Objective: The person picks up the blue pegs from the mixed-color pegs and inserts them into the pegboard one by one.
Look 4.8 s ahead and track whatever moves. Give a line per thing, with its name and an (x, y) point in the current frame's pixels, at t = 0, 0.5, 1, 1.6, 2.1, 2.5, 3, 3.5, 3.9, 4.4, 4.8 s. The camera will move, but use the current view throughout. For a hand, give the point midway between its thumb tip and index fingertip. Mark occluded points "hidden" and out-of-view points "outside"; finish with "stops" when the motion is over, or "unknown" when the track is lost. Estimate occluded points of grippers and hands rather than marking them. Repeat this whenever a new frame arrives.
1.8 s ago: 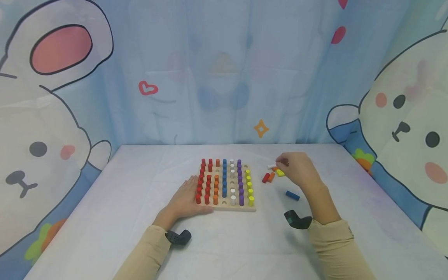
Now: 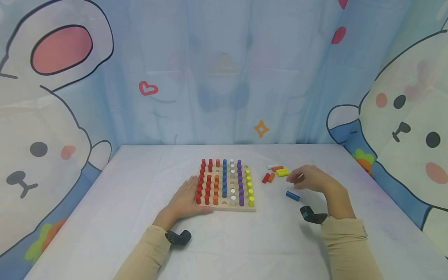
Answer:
blue wooden peg: (293, 196) (293, 196) (293, 195) (294, 194) (292, 194) (290, 193) (285, 190) (282, 190) (278, 188) (273, 185) (271, 188)
right hand: (300, 184) (300, 190) (301, 193) (303, 194) (302, 193) (299, 192) (293, 190) (289, 189) (285, 188) (280, 186) (280, 187)

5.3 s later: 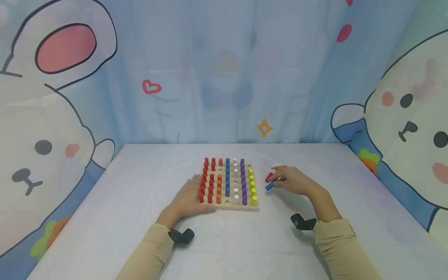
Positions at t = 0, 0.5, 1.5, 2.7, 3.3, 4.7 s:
blue wooden peg: (271, 186) (270, 181) (257, 175) (233, 183) (228, 192) (227, 200)
right hand: (282, 182) (282, 178) (270, 175) (248, 182) (242, 192) (238, 202)

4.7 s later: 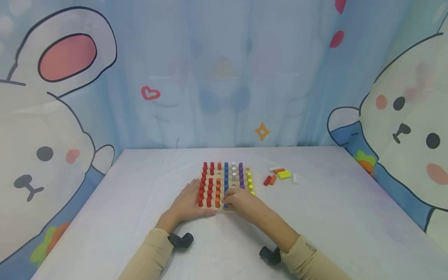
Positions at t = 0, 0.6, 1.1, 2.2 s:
left hand: (221, 192) (221, 194) (218, 187) (219, 145)
right hand: (237, 205) (233, 203) (245, 183) (267, 141)

